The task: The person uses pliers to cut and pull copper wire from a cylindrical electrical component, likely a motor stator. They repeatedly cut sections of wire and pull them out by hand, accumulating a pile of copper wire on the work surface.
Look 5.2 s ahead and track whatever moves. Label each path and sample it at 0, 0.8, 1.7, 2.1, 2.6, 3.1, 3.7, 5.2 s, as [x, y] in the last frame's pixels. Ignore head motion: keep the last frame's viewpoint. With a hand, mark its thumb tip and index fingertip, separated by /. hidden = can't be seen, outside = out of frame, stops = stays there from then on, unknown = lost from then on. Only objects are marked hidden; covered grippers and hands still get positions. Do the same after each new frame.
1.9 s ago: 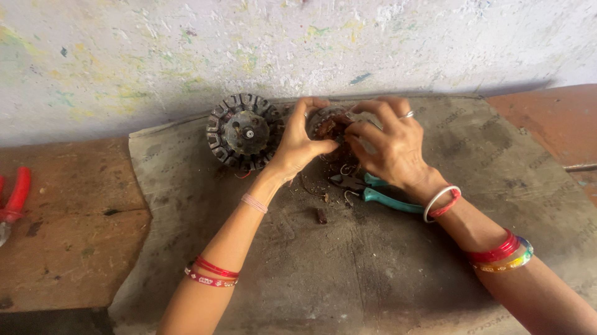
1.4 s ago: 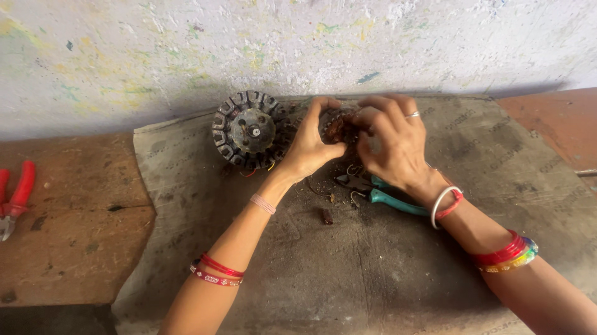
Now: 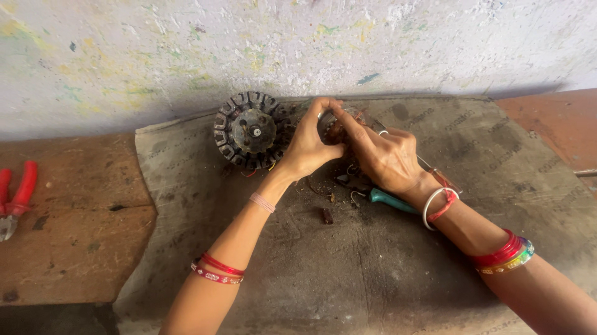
left hand: [344, 150]/[339, 107] [341, 150]/[342, 108] [354, 328]/[368, 318] outside outside/[374, 330] [355, 139]/[338, 98] [341, 147]/[338, 103] [342, 148]/[333, 104]
right hand: [358, 143]/[342, 108] [361, 134]/[354, 118] [359, 123]/[368, 87] [357, 123]/[367, 88] [356, 124]/[366, 87] [359, 122]/[365, 87] [363, 130]/[359, 111] [378, 179]/[368, 154]

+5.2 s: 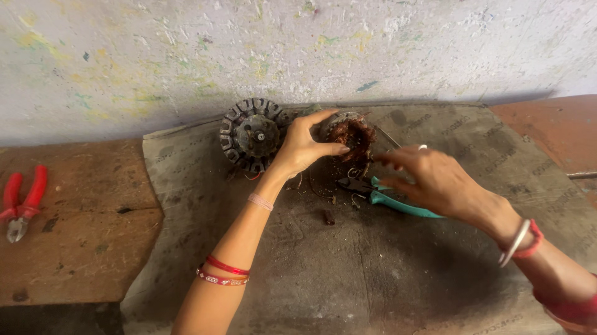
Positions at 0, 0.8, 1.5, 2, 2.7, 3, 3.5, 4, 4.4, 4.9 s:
small motor stator with copper windings: [349, 136] [348, 134] [347, 135] [348, 133] [348, 134] [348, 133] [346, 129] stops
teal-handled cutting pliers: [381, 193] [392, 186] [394, 173] [390, 173] [390, 172] [387, 171] [404, 181] [403, 186] stops
right hand: [381, 181]/[370, 157] [409, 190]/[416, 184] [390, 176]/[396, 188] [384, 176]/[392, 189] [382, 198]/[394, 199] [378, 200]/[392, 200] [402, 201]/[426, 189] [358, 132]/[350, 105] [361, 130]/[344, 101] [362, 124]/[372, 108]

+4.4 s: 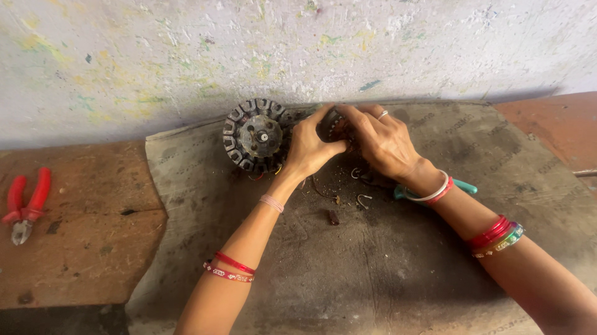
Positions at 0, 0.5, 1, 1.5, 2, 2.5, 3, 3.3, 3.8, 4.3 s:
small motor stator with copper windings: [340, 128] [345, 127] [352, 128] stops
left hand: [345, 145]/[339, 105] [346, 145]/[339, 106] [348, 149]/[335, 105] [348, 150]/[336, 104] [352, 146]/[343, 106] [354, 145]/[346, 124] [347, 133]/[339, 130] [341, 127]/[342, 122] [344, 135]/[345, 124] [342, 129]/[341, 122]
right hand: [363, 130]/[345, 102] [364, 124]/[374, 108] [364, 121]/[390, 89] [361, 127]/[375, 92] [368, 122]/[374, 87] [363, 123]/[375, 89] stops

